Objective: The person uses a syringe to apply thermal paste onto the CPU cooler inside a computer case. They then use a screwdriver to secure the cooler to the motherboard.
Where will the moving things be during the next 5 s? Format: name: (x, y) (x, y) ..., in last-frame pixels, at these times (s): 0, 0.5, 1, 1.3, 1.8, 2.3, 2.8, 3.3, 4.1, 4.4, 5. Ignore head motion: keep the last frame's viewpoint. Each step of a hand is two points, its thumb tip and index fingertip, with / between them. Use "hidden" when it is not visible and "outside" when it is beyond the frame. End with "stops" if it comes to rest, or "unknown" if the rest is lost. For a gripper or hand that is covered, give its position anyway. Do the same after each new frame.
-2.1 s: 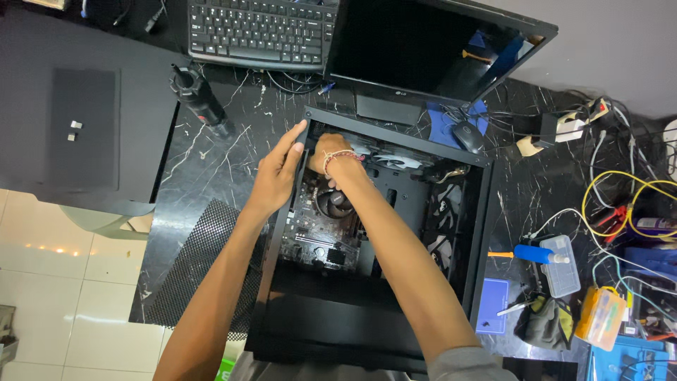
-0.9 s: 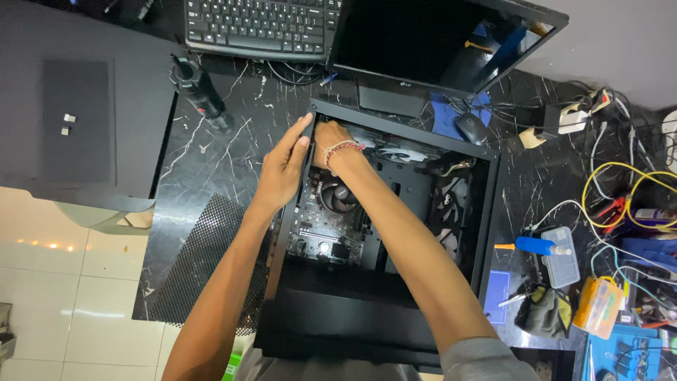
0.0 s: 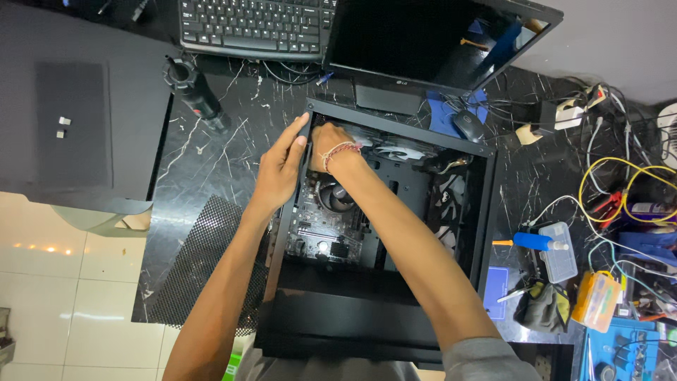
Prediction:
right hand: (316, 156)/(323, 147) (318, 159)/(321, 149) (317, 151)/(317, 140) (320, 157)/(322, 146) (318, 158)/(323, 139) (320, 153)/(320, 142) (321, 156)/(321, 145) (320, 154)/(322, 146) (321, 156)/(322, 130) (322, 151)/(326, 146) (320, 153)/(323, 140)

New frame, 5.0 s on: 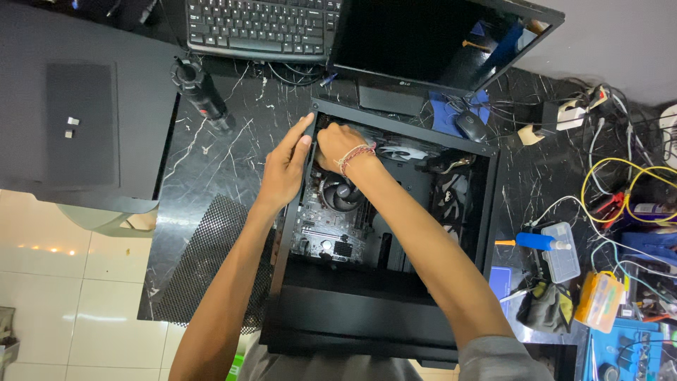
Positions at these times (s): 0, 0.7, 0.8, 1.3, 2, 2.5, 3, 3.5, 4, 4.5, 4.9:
small screwdriver with black and silver handle: hidden hidden hidden hidden hidden hidden hidden (324, 152) (339, 148) (357, 166) (369, 173)
right hand: (325, 153)/(327, 140) (324, 156)/(327, 144) (322, 156)/(323, 142) (323, 158)/(324, 133) (324, 156)/(328, 146) (323, 158)/(327, 135) (321, 157)/(326, 139) (324, 157)/(329, 149) (335, 152)/(340, 147) (368, 166)/(366, 162) (382, 173)/(379, 168)

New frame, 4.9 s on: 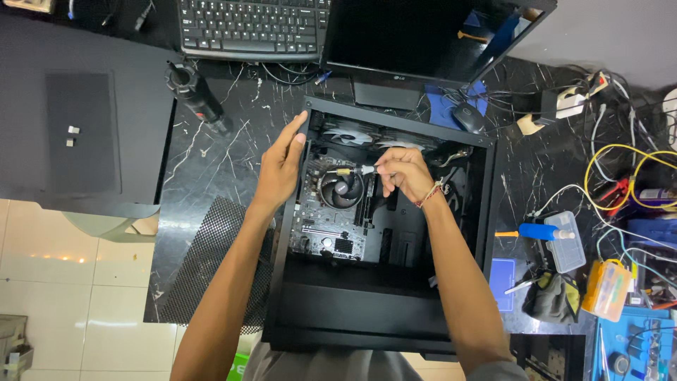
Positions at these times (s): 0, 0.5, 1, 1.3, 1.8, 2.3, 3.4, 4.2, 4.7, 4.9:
small screwdriver with black and silver handle: (366, 169) (374, 173) (371, 225) (376, 241) (389, 264) (380, 258) (244, 243) hidden hidden hidden
left hand: (300, 133)/(305, 109) (348, 182)/(338, 144) (377, 216)/(377, 195) (383, 221)/(387, 207) (379, 229)/(386, 215) (378, 244)/(375, 207) (244, 243)/(240, 237) (280, 210)/(299, 209) (278, 198)/(292, 191) (281, 197)/(296, 191)
right hand: (379, 169)/(376, 164) (386, 183)/(383, 174) (364, 242)/(369, 228) (368, 259)/(370, 238) (392, 269)/(373, 258) (382, 263)/(362, 245) (243, 275)/(235, 251) (382, 228)/(376, 219) (364, 231)/(356, 217) (361, 220)/(359, 217)

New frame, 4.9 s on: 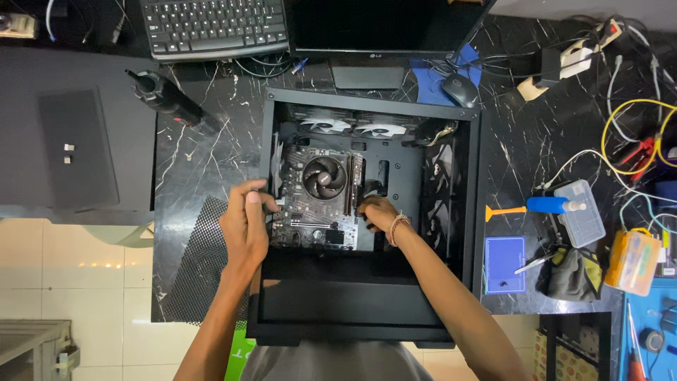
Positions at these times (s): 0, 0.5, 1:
left hand: (248, 194)/(266, 186) (311, 165)/(311, 168) (308, 145)/(306, 153)

